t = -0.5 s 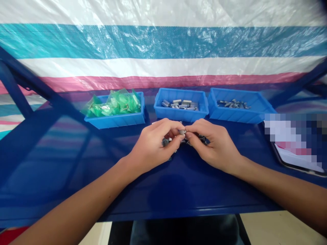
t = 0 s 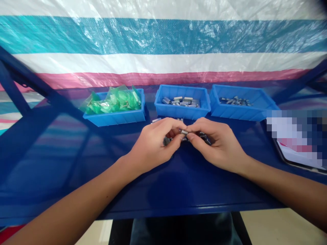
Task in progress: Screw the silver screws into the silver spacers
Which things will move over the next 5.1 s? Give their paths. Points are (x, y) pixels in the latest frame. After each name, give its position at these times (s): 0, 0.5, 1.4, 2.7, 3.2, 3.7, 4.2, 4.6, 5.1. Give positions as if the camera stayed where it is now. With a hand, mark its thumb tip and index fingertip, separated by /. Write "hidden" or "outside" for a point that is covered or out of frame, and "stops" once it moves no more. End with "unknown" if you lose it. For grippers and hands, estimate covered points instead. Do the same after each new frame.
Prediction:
silver screw: (184, 132) (185, 133) (186, 131) (187, 132) (262, 70) hidden hidden hidden hidden
left hand: (181, 135)/(185, 131) (184, 137)/(188, 133) (187, 136)/(186, 134) (189, 137)/(185, 131) (178, 132)/(182, 129) (178, 129)/(180, 129) (179, 133)/(182, 132) (183, 132)/(186, 133) (191, 139)/(192, 130)
right hand: (190, 136)/(184, 140) (191, 136)/(184, 138) (191, 134)/(186, 131) (190, 136)/(185, 132) (268, 78)/(258, 68) (190, 140)/(187, 135) (197, 137)/(191, 135) (195, 142)/(185, 140) (194, 145)/(189, 142)

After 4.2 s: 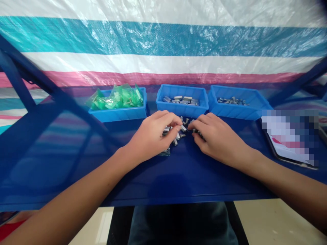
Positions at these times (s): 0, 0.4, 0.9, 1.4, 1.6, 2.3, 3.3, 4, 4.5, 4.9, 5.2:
left hand: (178, 127)/(181, 127) (181, 126)/(185, 127) (189, 133)/(190, 125) (184, 131)/(186, 128) (181, 132)/(190, 128) (187, 135)/(191, 129) (185, 131)/(188, 126) (178, 138)/(184, 129) (182, 123)/(185, 111) (190, 129)/(184, 126) (188, 129)/(181, 116)
right hand: (195, 133)/(190, 132) (193, 136)/(183, 133) (192, 138)/(187, 134) (189, 132)/(188, 139) (188, 130)/(188, 138) (190, 133)/(189, 135) (193, 127)/(193, 127) (202, 114)/(205, 96) (190, 131)/(182, 128) (188, 134)/(185, 131) (189, 132)/(187, 128)

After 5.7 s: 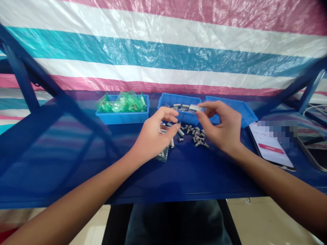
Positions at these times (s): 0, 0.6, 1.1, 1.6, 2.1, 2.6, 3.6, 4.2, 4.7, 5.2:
silver spacer: hidden hidden hidden hidden (181, 135) (183, 129) (203, 106) hidden hidden hidden
silver spacer: hidden hidden hidden hidden hidden hidden hidden (171, 134) (184, 129) (185, 126)
left hand: (180, 125)/(179, 116) (178, 147)/(182, 141) (174, 148)/(185, 141) (175, 148)/(180, 133) (179, 140)/(189, 126) (184, 133)/(189, 112) (178, 129)/(180, 126) (169, 135)/(165, 134) (184, 132)/(184, 128) (184, 131)/(183, 126)
right hand: (199, 112)/(196, 106) (200, 117)/(193, 114) (197, 118)/(196, 113) (193, 122)/(190, 120) (191, 127)/(186, 125) (186, 130)/(184, 130) (204, 111)/(204, 105) (192, 125)/(190, 114) (186, 129)/(187, 137) (187, 132)/(186, 127)

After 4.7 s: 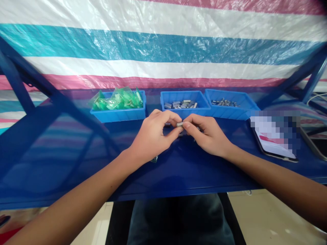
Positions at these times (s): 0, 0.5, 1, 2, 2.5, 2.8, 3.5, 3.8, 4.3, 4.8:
silver spacer: (180, 125) (182, 122) (192, 114) hidden hidden hidden hidden hidden hidden hidden
silver screw: hidden hidden hidden hidden (179, 127) (179, 127) (184, 126) (182, 127) (180, 126) (228, 85)
left hand: (181, 128)/(180, 123) (180, 126)/(180, 122) (179, 128)/(179, 118) (176, 138)/(182, 138) (175, 129)/(184, 119) (174, 129)/(186, 114) (183, 126)/(179, 117) (180, 131)/(184, 121) (176, 128)/(185, 122) (180, 132)/(184, 124)
right hand: (183, 124)/(184, 132) (184, 128)/(182, 123) (196, 122)/(193, 116) (185, 124)/(181, 115) (179, 127)/(174, 126) (180, 130)/(176, 125) (184, 130)/(182, 129) (186, 129)/(182, 129) (182, 129)/(182, 128) (228, 90)/(233, 87)

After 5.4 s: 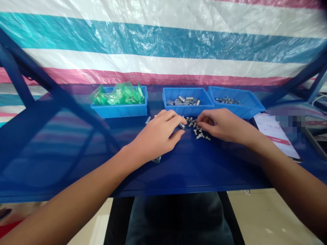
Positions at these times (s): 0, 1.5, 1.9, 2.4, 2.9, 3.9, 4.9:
silver screw: hidden (186, 122) (184, 121) (187, 122) (218, 95) hidden hidden
left hand: (183, 131)/(186, 126) (185, 126)/(187, 122) (184, 124)/(182, 112) (180, 126)/(192, 112) (175, 122)/(178, 120) (186, 129)/(184, 129) (178, 125)/(186, 126)
right hand: (200, 124)/(199, 127) (187, 122)/(189, 124) (186, 125)/(186, 122) (189, 123)/(190, 126) (217, 98)/(214, 94) (189, 131)/(188, 124) (182, 128)/(182, 127)

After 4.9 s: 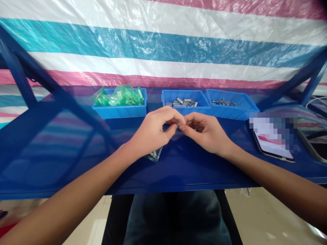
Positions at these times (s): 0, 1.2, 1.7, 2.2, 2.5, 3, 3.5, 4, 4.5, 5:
silver spacer: hidden hidden hidden (182, 122) (186, 116) (185, 114) (181, 119) hidden hidden hidden
silver spacer: hidden hidden hidden hidden hidden hidden hidden (154, 124) (165, 122) (177, 119)
left hand: (175, 125)/(183, 126) (183, 131)/(178, 122) (181, 134)/(178, 129) (178, 124)/(185, 123) (186, 120)/(182, 115) (183, 120)/(180, 116) (163, 141)/(169, 134) (158, 132)/(163, 128) (161, 130)/(163, 131) (176, 122)/(173, 123)
right hand: (180, 128)/(180, 128) (211, 96)/(228, 79) (185, 120)/(189, 101) (187, 119)/(189, 132) (189, 121)/(185, 120) (188, 119)/(185, 117) (185, 123)/(181, 121) (182, 127)/(178, 126) (179, 131)/(176, 130) (179, 125)/(181, 133)

